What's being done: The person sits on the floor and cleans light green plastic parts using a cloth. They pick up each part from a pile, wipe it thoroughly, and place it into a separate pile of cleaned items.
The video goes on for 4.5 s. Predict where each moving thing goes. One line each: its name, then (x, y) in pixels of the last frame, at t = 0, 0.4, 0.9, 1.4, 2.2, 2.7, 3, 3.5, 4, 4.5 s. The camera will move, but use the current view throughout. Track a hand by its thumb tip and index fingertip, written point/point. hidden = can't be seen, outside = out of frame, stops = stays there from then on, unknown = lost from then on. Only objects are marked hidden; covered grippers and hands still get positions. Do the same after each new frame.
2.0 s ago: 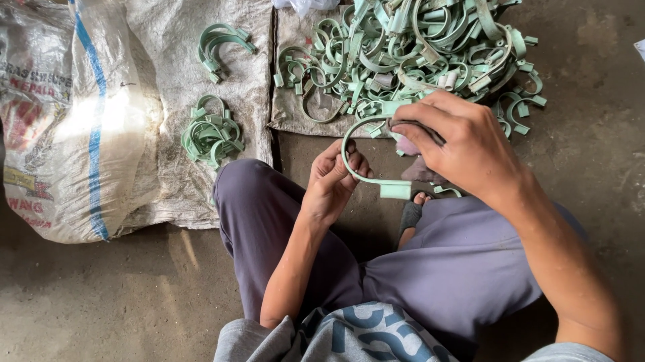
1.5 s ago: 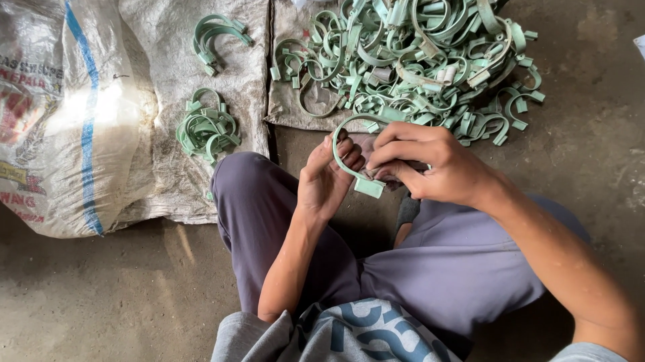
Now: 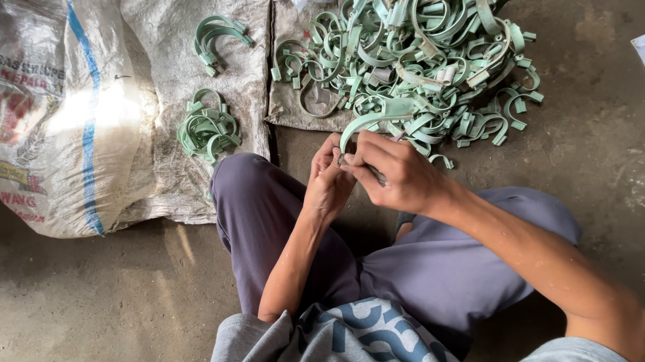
pink cleaning cloth: (377, 175) (379, 180) (385, 165) (385, 164) (403, 141) (384, 161) (363, 172) (376, 148) (390, 155) (378, 183)
light green plastic clamp: (347, 139) (351, 137) (350, 135) (358, 139) (341, 158) (341, 152) (339, 156) (346, 156) (347, 142) (351, 147)
left hand: (339, 147)/(345, 153) (345, 154)/(351, 161) (347, 158)/(355, 162) (358, 163)/(357, 164) (334, 151)/(346, 152) (335, 150)/(348, 152) (335, 157)/(344, 165) (344, 162)/(353, 168) (343, 156)/(350, 159) (351, 162)/(355, 162)
right hand: (348, 161)/(356, 171) (351, 154)/(361, 165) (361, 140)/(367, 153) (382, 108)/(382, 110) (450, 76)/(457, 77) (357, 142)/(357, 141) (348, 143)/(348, 143) (362, 105)/(364, 102) (384, 117)/(385, 103) (375, 125)/(371, 117)

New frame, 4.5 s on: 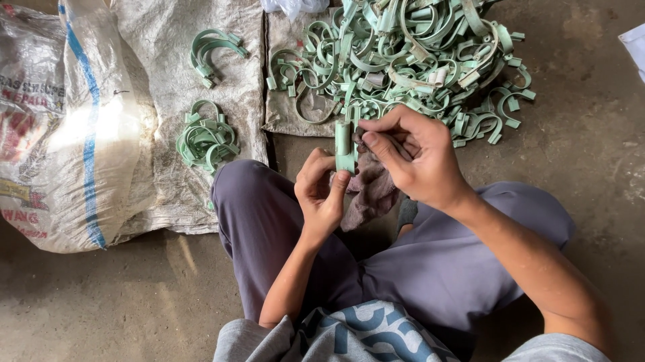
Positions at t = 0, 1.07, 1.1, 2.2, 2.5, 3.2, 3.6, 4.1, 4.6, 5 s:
pink cleaning cloth: (373, 187) (370, 172) (370, 172) (388, 146) (382, 158) (377, 154) (373, 147) (385, 180) (385, 128) (359, 189)
light green plastic clamp: (346, 153) (342, 152) (342, 152) (337, 173) (339, 173) (347, 164) (352, 158) (350, 155) (319, 150) (308, 151)
left hand: (346, 168)/(350, 167) (338, 160)/(347, 170) (338, 160)/(347, 171) (325, 156)/(339, 165) (327, 157)/(342, 166) (339, 167)/(349, 175) (344, 169)/(350, 177) (340, 164)/(348, 171) (344, 161)/(337, 158) (331, 156)/(331, 156)
right hand: (367, 131)/(363, 124) (354, 134)/(348, 136) (354, 134)/(349, 138) (382, 110)/(382, 96) (372, 121)/(373, 123) (367, 132)/(369, 119) (370, 131)/(374, 139) (368, 133)/(366, 139) (376, 127)/(380, 121) (364, 141)/(344, 143)

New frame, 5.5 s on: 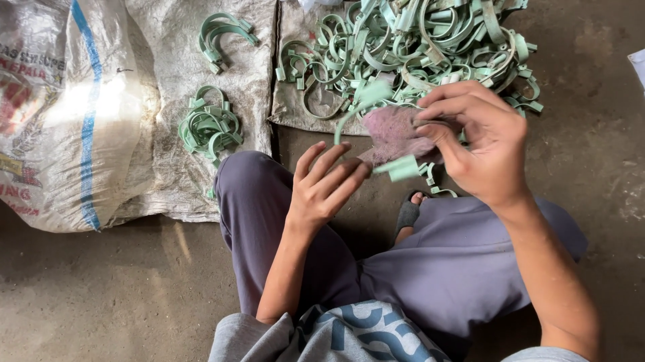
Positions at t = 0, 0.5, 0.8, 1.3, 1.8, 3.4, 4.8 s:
pink cleaning cloth: (398, 136) (403, 166) (406, 154) (402, 179) (385, 183) hidden (508, 152)
light green plastic clamp: (345, 136) (362, 153) (367, 151) (349, 153) (357, 160) (202, 141) (223, 136)
left hand: (363, 167)/(366, 169) (372, 176)/(374, 179) (368, 174)/(369, 143) (343, 168)/(353, 169) (354, 172)/(354, 170) (235, 159)/(206, 138) (327, 138)/(355, 126)
right hand: (417, 118)/(421, 116) (414, 120)/(413, 118) (429, 113)/(428, 112) (402, 150)/(403, 150) (367, 151)/(368, 157) unknown

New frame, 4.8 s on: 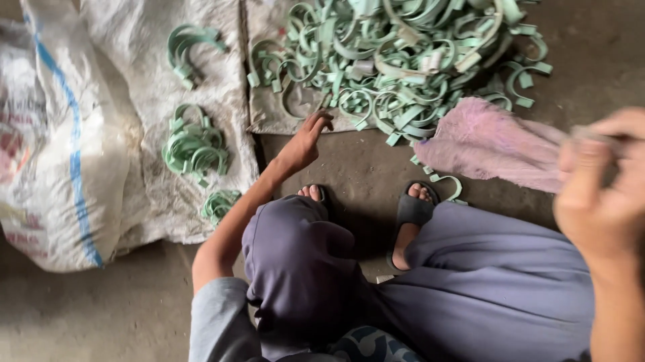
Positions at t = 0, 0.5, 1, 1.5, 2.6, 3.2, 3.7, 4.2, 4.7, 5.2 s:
pink cleaning cloth: (494, 146) (545, 173) (522, 154) (491, 171) (496, 154) (479, 145) (454, 141) (461, 124) (421, 119) (470, 110)
left hand: (304, 144)/(331, 127) (361, 111)/(374, 91) (380, 109)/(374, 101) (383, 97)/(378, 102) (369, 39)/(372, 51) (350, 38)/(347, 20) (341, 26)/(334, 1) outside (348, 31)/(347, 6) (253, 20)/outside
right hand: (605, 137)/(591, 146) (595, 111)/(585, 107) (560, 108)/(550, 104) (499, 100)/(498, 98) (527, 71)/(529, 69) (503, 63)/(505, 63) (450, 69)/(455, 62) (442, 52)/(470, 5) (444, 35)/(441, 41) outside

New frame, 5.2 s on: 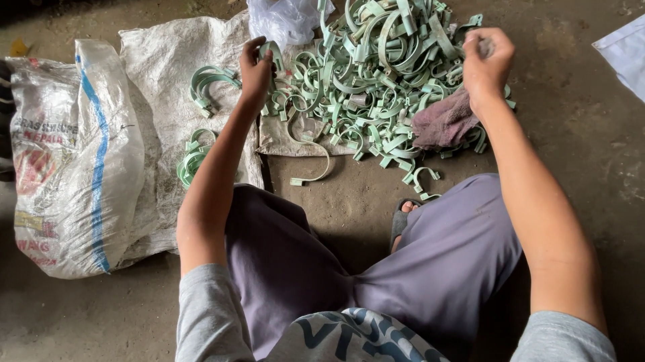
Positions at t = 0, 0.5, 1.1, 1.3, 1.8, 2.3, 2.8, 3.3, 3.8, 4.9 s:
pink cleaning cloth: (445, 123) (410, 119) (353, 173) (356, 168) (330, 187) (363, 172) (366, 179) (362, 165) (351, 177) (356, 176)
light green plastic clamp with embossed lettering: (272, 56) (314, 83) (325, 130) (334, 134) (322, 142) (343, 135) (353, 136) (323, 126) (313, 135) (302, 142)
left hand: (269, 53)/(264, 38) (331, 118)/(297, 42) (336, 162)/(308, 111) (348, 172)/(313, 117) (333, 177)/(305, 130) (347, 169)/(328, 125) (356, 175)/(337, 131) (337, 163)/(343, 143) (342, 165)/(342, 163) (352, 182)/(341, 177)
right hand: (470, 37)/(473, 34) (411, 84)/(423, 50) (344, 137)/(343, 128) (345, 139)/(339, 139) (329, 156)/(324, 152) (350, 138)/(346, 135) (364, 129)/(359, 128) (366, 143)/(365, 118) (361, 167)/(362, 158) (367, 162)/(364, 159)

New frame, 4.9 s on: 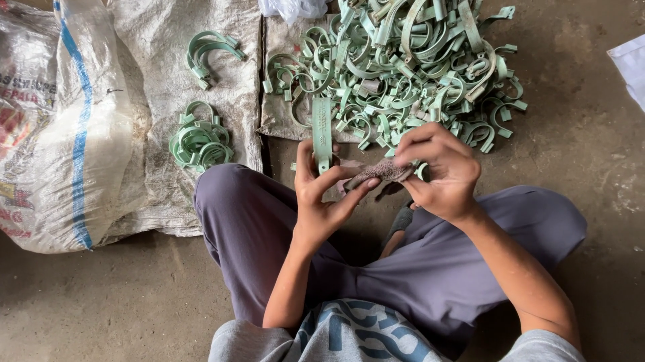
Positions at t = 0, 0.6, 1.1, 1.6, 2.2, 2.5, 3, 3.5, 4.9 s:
pink cleaning cloth: (378, 174) (360, 186) (373, 179) (391, 189) (394, 171) (390, 176) (383, 182) (387, 156) (384, 176)
light green plastic clamp with embossed lettering: (321, 131) (291, 141) (300, 130) (350, 135) (372, 144) (366, 144) stops
left hand: (372, 180)/(361, 173) (354, 169)/(343, 172) (361, 177)/(322, 148) (345, 160)/(343, 133) (374, 177)/(374, 140) (366, 170)/(367, 139) (355, 157)/(360, 155) (352, 160)/(358, 163) (355, 161)/(364, 156)
right hand: (392, 160)/(392, 157) (379, 181)/(375, 167) (395, 168)/(402, 167) (404, 148)/(402, 144) (373, 158)/(376, 153) (385, 149)/(383, 139) (368, 156)/(367, 149) (372, 158)/(364, 157) (391, 147)/(389, 145)

